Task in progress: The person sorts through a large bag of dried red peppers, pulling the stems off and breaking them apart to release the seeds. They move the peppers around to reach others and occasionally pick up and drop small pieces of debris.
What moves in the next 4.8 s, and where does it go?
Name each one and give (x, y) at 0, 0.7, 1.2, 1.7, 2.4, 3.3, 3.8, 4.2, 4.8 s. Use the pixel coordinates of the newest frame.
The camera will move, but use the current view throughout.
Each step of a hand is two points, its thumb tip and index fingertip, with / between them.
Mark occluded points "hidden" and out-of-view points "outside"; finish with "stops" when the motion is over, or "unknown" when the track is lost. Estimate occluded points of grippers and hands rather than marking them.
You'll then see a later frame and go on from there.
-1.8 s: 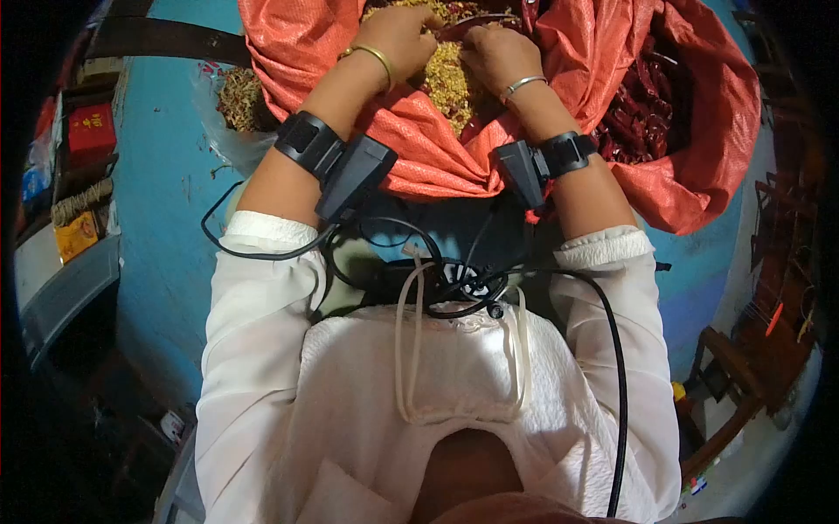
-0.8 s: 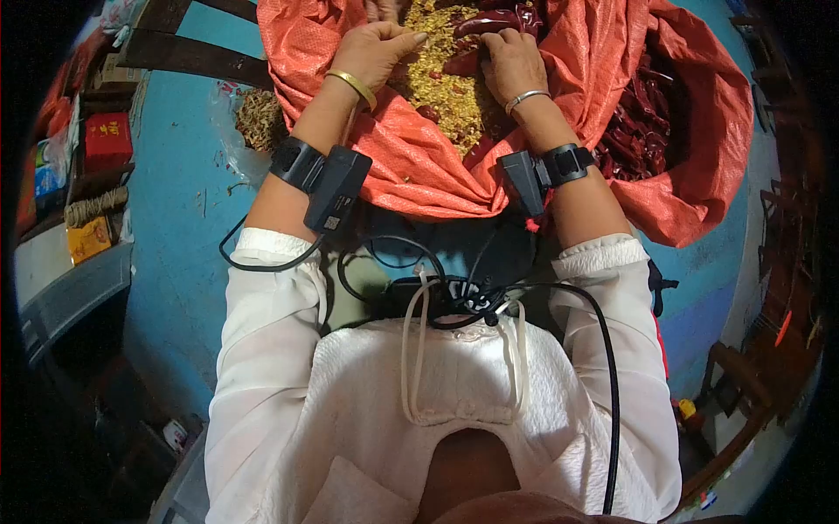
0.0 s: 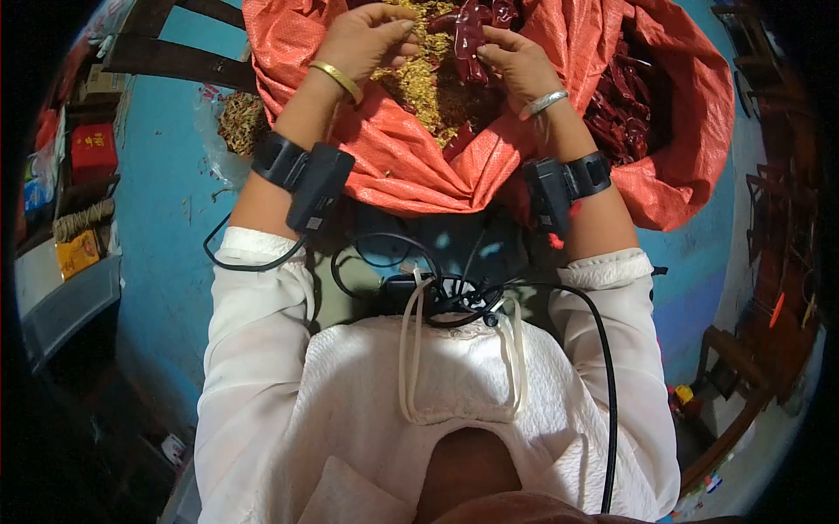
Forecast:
long flat dried red pepper: (468, 39) (435, 70) (451, 57) (457, 51) (450, 47) (448, 47) (449, 45) (447, 40) (453, 37)
left hand: (404, 21)/(409, 17) (199, 100)/(193, 88) (354, 60)/(351, 54) (368, 41)/(364, 39) (360, 57)/(353, 53) (384, 54)/(378, 42) (369, 10)/(372, 13) outside/(354, 4) (378, 31)/(369, 29)
right hand: (478, 47)/(477, 29) (462, 75)/(462, 70) (467, 76)/(477, 72) (471, 71)/(477, 66) (464, 64)/(471, 60) (462, 65)/(467, 59) (464, 62)/(468, 56) (462, 60)/(463, 52) (467, 55)/(470, 51)

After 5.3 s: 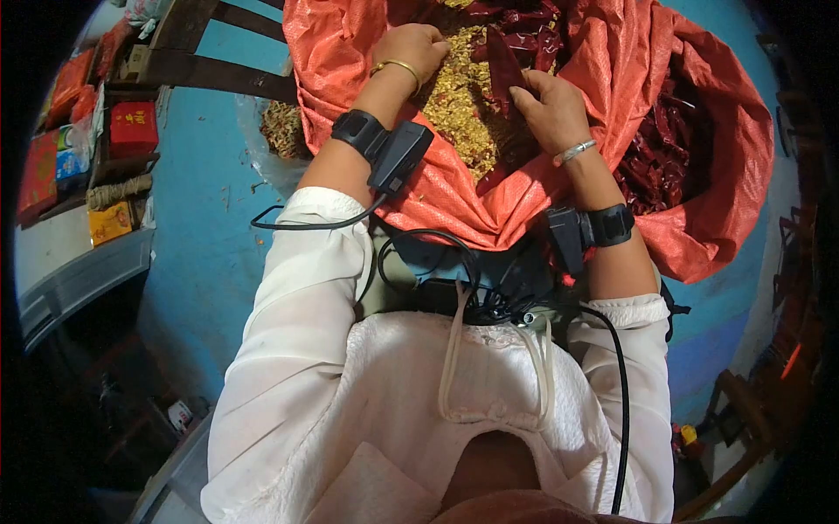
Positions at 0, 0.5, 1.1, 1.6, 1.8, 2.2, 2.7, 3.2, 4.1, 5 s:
long flat dried red pepper: (503, 67) (522, 60) (453, 100) (472, 95) (473, 90) (527, 39) (510, 58) (522, 70) (500, 66) (534, 90)
glossy tapered dried red pepper: (522, 42) (522, 42) (522, 42) (503, 63) (495, 64) (516, 76) (482, 83) (493, 115) (471, 122) (464, 133)
left hand: (448, 44)/(433, 40) (479, 50)/(476, 32) (469, 41)/(465, 30) (479, 61)/(473, 48) (478, 49)/(468, 45) (478, 30)/(474, 51) (471, 71)/(472, 84) (449, 96)/(469, 93) (254, 115)/(249, 107) (475, 98)/(482, 106)
right hand: (513, 89)/(520, 84) (527, 78)/(530, 72) (485, 112)/(488, 101) (509, 93)/(505, 80) (506, 90)/(504, 74) (531, 60)/(525, 57) (511, 78)/(507, 82) (528, 92)/(535, 100) (505, 90)/(500, 91) (544, 109)/(538, 110)

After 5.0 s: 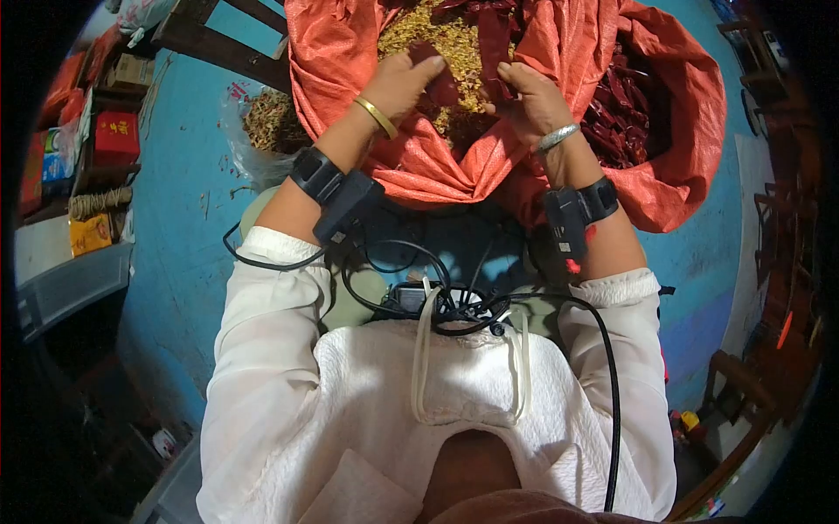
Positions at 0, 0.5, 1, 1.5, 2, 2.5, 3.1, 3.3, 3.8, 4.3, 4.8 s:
long flat dried red pepper: (493, 51) (459, 56) (618, 65) hidden hidden hidden hidden hidden hidden hidden hidden
glossy tapered dried red pepper: (434, 73) (416, 53) (437, 47) (433, 43) (436, 58) (429, 48) stops
left hand: (442, 61)/(449, 70) (435, 39)/(439, 50) (451, 49)/(452, 44) (426, 70)/(430, 50) (434, 73)/(433, 66) (418, 44)/(422, 17) (435, 44)/(442, 41) (432, 40)/(433, 31) (460, 37)/(463, 25) (445, 34)/(443, 29) (442, 59)/(443, 60)
right hand: (503, 66)/(498, 68) (478, 58)/(473, 71) (634, 67)/(643, 55) (462, 59)/(460, 54) (496, 52)/(491, 47) (474, 45)/(472, 23) (480, 51)/(486, 44) (477, 46)/(482, 39) (468, 38)/(460, 39) (484, 37)/(474, 35) (488, 72)/(483, 69)

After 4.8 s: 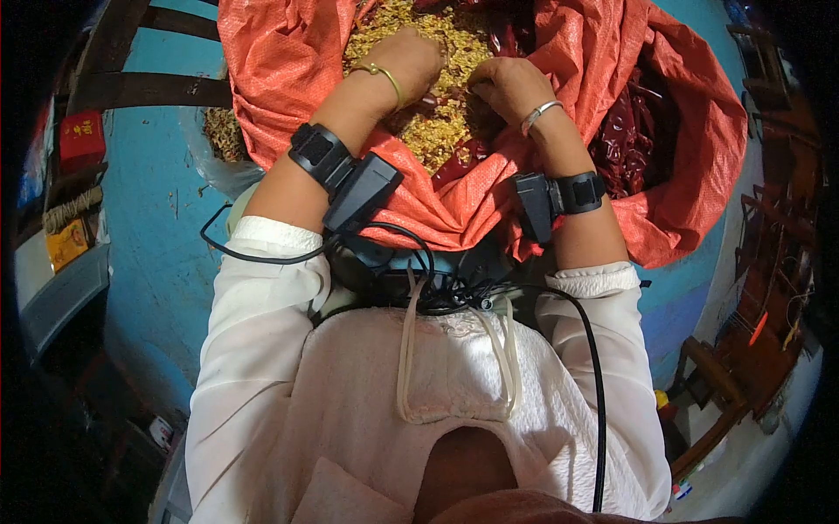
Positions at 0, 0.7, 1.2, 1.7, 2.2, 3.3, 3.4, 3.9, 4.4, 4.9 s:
left hand: (426, 68)/(428, 68) (409, 29)/(409, 21) (437, 48)/(435, 34) (455, 59)/(463, 48) (456, 94)/(469, 80) (334, 23)/(343, 28) (347, 25)/(360, 28) (416, 37)/(446, 54) (304, 3)/(311, 6) (343, 33)/(333, 26)
right hand: (482, 87)/(475, 80) (469, 42)/(472, 39) (490, 39)/(482, 46) (470, 62)/(454, 59) (463, 86)/(448, 75) (447, 72)/(448, 66) (451, 68)/(446, 61) (450, 72)/(448, 70) (467, 72)/(461, 71) (467, 86)/(462, 80)

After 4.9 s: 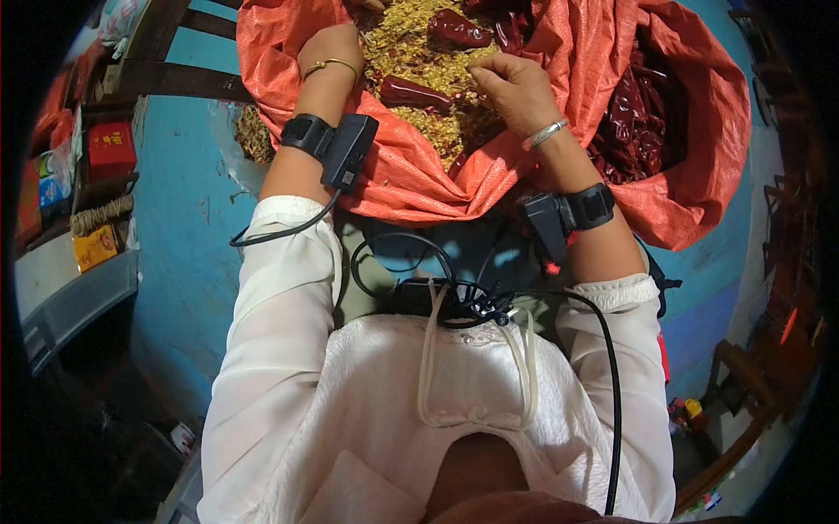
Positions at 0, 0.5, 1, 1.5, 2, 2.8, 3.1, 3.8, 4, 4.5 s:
left hand: (361, 37)/(352, 32) (353, 17)/(361, 24) (272, 46)/(289, 48) (226, 127)/(221, 131) (384, 32)/(393, 22) (366, 33)/(356, 31) (412, 30)/(404, 19) (382, 25)/(382, 26) (294, 49)/(305, 50) (262, 74)/(258, 72)
right hand: (474, 73)/(471, 69) (470, 64)/(466, 63) (453, 67)/(450, 66) (449, 74)/(449, 77) (460, 80)/(460, 78) (468, 62)/(465, 63) (467, 62)/(463, 61) (457, 62)/(456, 61) (467, 71)/(466, 67) (481, 111)/(489, 104)

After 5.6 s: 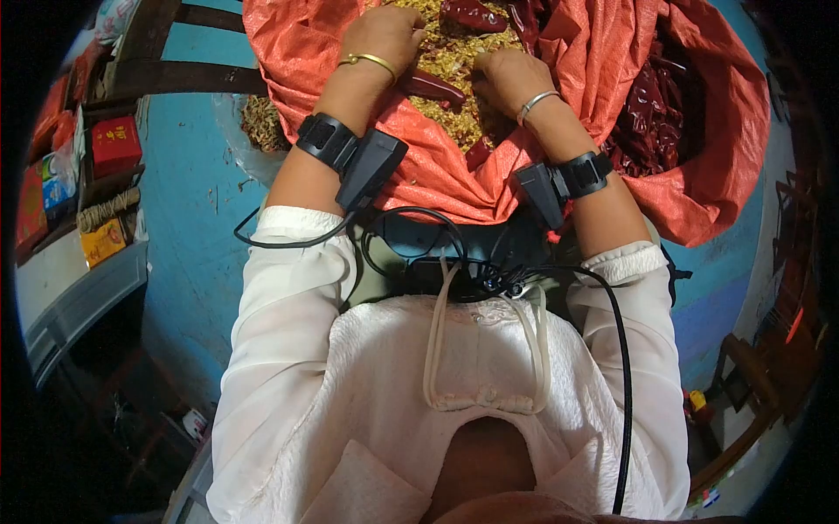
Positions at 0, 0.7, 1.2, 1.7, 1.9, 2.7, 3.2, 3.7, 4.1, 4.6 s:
left hand: (422, 29)/(418, 21) (428, 20)/(423, 9) (418, 22)/(410, 18) (418, 31)/(411, 27) (441, 46)/(438, 40) (452, 50)/(449, 42) (427, 36)/(426, 28) (430, 39)/(426, 33) (459, 16)/(462, 22) (464, 26)/(473, 33)
right hand: (479, 77)/(483, 65) (481, 69)/(485, 61) (494, 37)/(490, 29) (490, 30)/(492, 26) (495, 31)/(497, 26) (478, 58)/(480, 54) (448, 75)/(434, 65) (479, 43)/(475, 42) (487, 16)/(482, 23) (484, 15)/(475, 29)

